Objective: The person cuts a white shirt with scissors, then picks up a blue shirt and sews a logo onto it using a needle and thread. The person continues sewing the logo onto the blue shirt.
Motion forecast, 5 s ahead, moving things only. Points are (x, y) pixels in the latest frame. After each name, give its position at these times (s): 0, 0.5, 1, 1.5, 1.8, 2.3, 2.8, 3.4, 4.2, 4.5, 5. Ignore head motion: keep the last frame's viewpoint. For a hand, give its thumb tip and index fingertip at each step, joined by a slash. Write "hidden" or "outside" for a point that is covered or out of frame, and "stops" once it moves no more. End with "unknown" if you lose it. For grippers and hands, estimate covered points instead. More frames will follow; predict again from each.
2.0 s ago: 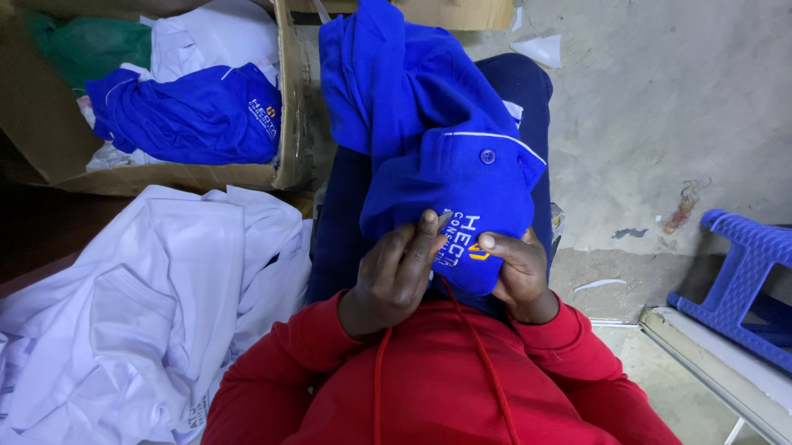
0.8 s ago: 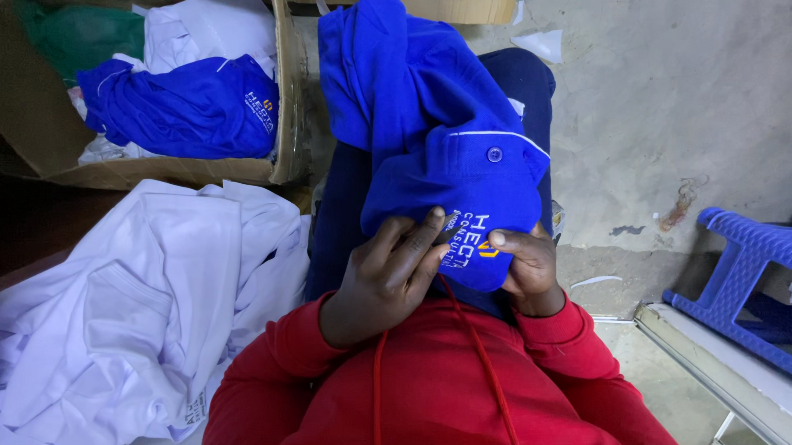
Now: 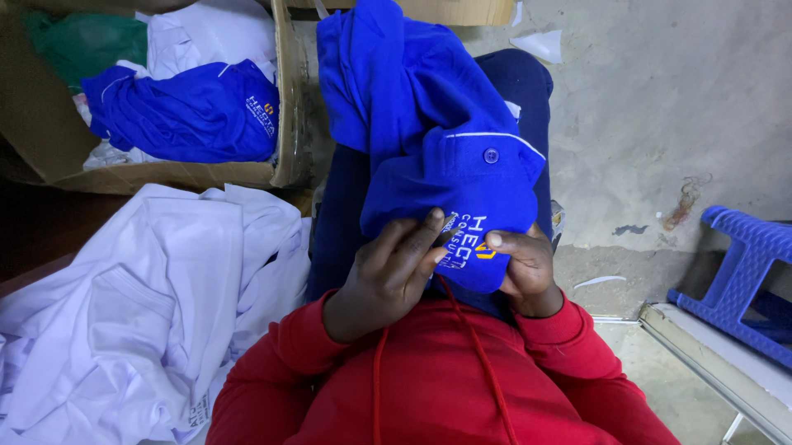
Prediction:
blue polo shirt with embroidered logo: (433, 155) (433, 153) (434, 152) (435, 153) (434, 153) (436, 152) (436, 150) (449, 147) (443, 146) stops
small thread snips: (439, 236) (436, 231) (437, 233) (438, 238) (438, 237) (436, 238) (429, 222) (437, 229) stops
left hand: (439, 259)/(446, 221) (437, 247)/(433, 219) (440, 241)/(439, 217) (444, 253)/(438, 221) (446, 254)/(443, 221) (442, 255)/(437, 219) (440, 245)/(435, 209) (436, 249)/(450, 225) (424, 250)/(443, 230) (415, 253)/(441, 232) (412, 247)/(442, 226)
right hand: (491, 243)/(483, 198) (486, 245)/(475, 202) (487, 244)/(480, 203) (492, 244)/(486, 201) (493, 246)/(487, 202) (492, 243)/(483, 198) (498, 233)/(484, 199) (499, 220)/(492, 194) (493, 224)/(488, 203) (489, 224)/(485, 204) (486, 225)/(485, 202)

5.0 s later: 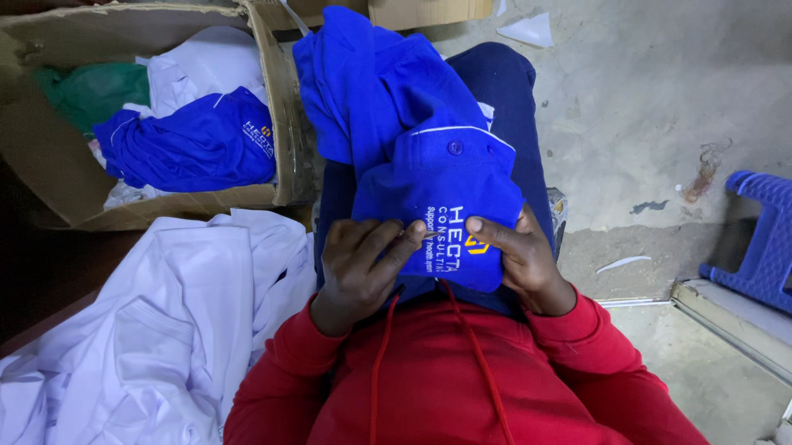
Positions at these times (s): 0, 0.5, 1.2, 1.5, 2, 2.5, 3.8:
left hand: (399, 257)/(424, 233) (418, 264)/(427, 240) (415, 264)/(432, 243) (405, 266)/(428, 244) (405, 264)/(427, 242) (402, 263)/(428, 243) (411, 264)/(431, 242)

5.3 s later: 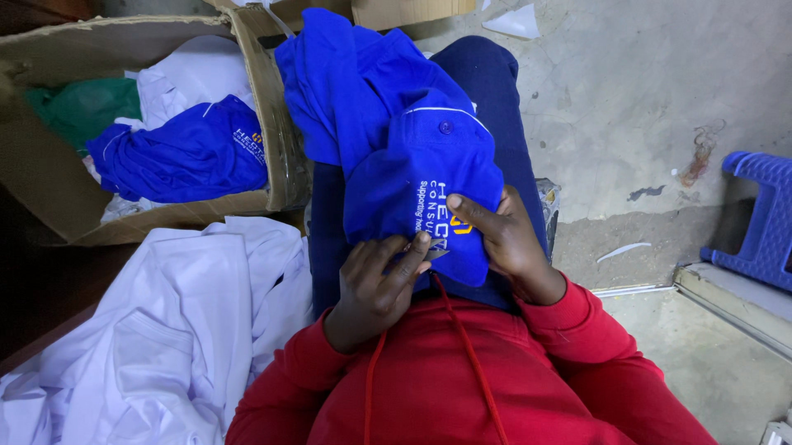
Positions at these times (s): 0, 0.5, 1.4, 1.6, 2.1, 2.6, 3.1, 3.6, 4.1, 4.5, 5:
small thread snips: (428, 253) (429, 253) (396, 219) (407, 228) (410, 230) (407, 232) (408, 232) (411, 228) (409, 226) (410, 242) (412, 242)
left hand: (425, 266)/(431, 242) (406, 273)/(429, 251) (401, 236)/(398, 205) (409, 243)/(408, 214) (410, 245)/(411, 219) (406, 248)/(409, 222) (405, 248)/(408, 223) (410, 248)/(413, 225) (403, 243)/(411, 222) (407, 253)/(411, 230) (411, 256)/(414, 234)
right hand: (450, 205)/(446, 203) (446, 209)/(445, 208) (455, 208)/(442, 181) (464, 217)/(452, 191) (468, 227)/(458, 208) (467, 229)/(455, 208) (465, 230)/(453, 209) (461, 238)/(446, 216) (468, 233)/(452, 212) (473, 225)/(459, 206) (469, 226)/(460, 211)

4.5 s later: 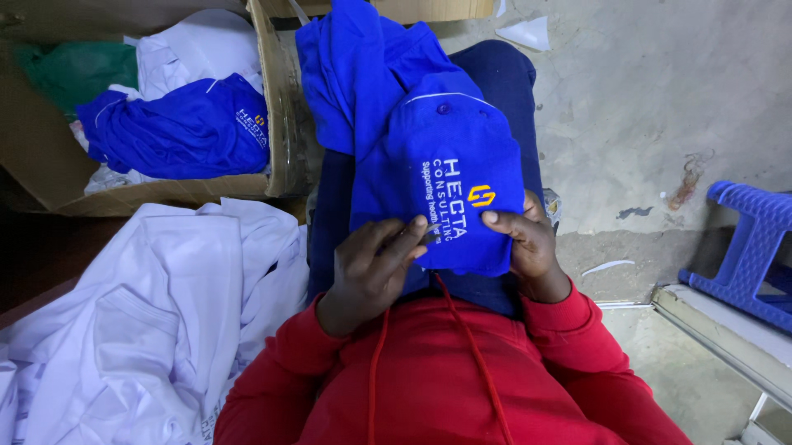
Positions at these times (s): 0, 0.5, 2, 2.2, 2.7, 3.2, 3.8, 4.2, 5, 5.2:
blue polo shirt with embroidered logo: (417, 137) (416, 141) (417, 144) (416, 145) (419, 145) (418, 148) (516, 216) (429, 174) stops
small thread snips: (423, 237) (424, 237) (419, 228) (418, 228) (418, 227) (419, 227) (424, 324) (426, 306) (428, 276) (429, 283)
left hand: (418, 248)/(427, 225) (421, 251)/(429, 229) (417, 246)/(421, 218) (417, 245)/(422, 218) (419, 241)/(424, 216) (412, 239)/(421, 219) (443, 339)/(444, 300) (424, 347)/(453, 340) (438, 304)/(437, 260) (432, 303)/(434, 276)
right hand: (486, 226)/(474, 206) (483, 226)/(475, 210) (490, 238)/(479, 204) (491, 238)/(478, 203) (490, 245)/(478, 212) (490, 245)/(480, 210) (658, 341)/(667, 248) (487, 252)/(475, 229) (504, 252)/(499, 234) (502, 251)/(499, 236)

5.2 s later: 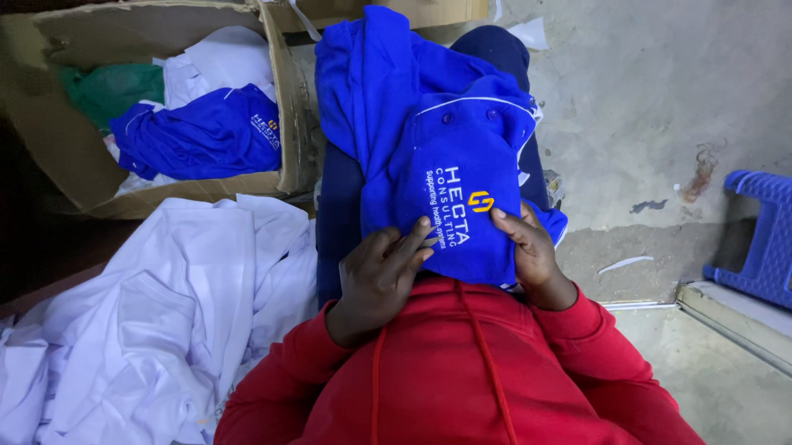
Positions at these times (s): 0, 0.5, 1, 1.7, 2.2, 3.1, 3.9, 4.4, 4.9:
left hand: (430, 261)/(429, 231) (423, 260)/(427, 234) (425, 256)/(428, 227) (424, 251)/(425, 224) (423, 250)/(428, 223) (420, 242)/(428, 222) (428, 252)/(435, 229) (425, 245)/(431, 224) (430, 250)/(438, 226)
right hand: (500, 218)/(496, 206) (502, 218)/(502, 209) (508, 215)/(507, 208) (510, 218)/(502, 211) (499, 212)/(489, 202) (500, 212)/(493, 205) (489, 208)/(482, 203) stops

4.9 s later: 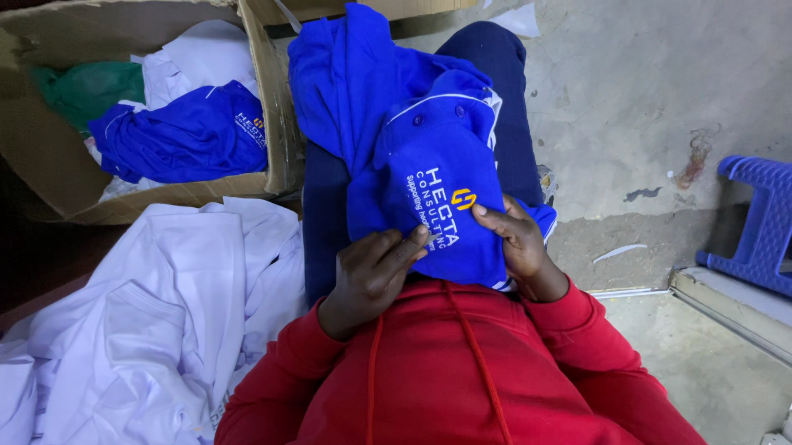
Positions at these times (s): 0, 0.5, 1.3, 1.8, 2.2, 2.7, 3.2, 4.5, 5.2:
blue polo shirt with embroidered logo: (408, 147) (410, 146) (409, 146) (412, 140) (412, 143) (412, 142) (418, 137) (422, 137) (425, 136)
left hand: (421, 258)/(429, 235) (425, 257)/(428, 233) (419, 251)/(426, 231) (425, 262)/(429, 238) (425, 260)/(433, 239) (420, 255)/(430, 236) (437, 265)/(436, 235) (434, 245)/(427, 225) (429, 241)/(425, 222)
right hand: (482, 215)/(470, 207) (478, 222)/(468, 211) (475, 220)/(466, 215) (488, 209)/(478, 203) (488, 210)/(477, 203) (481, 211)/(472, 203) (495, 197)/(485, 187) (489, 203)/(486, 189) (488, 208)/(489, 191)

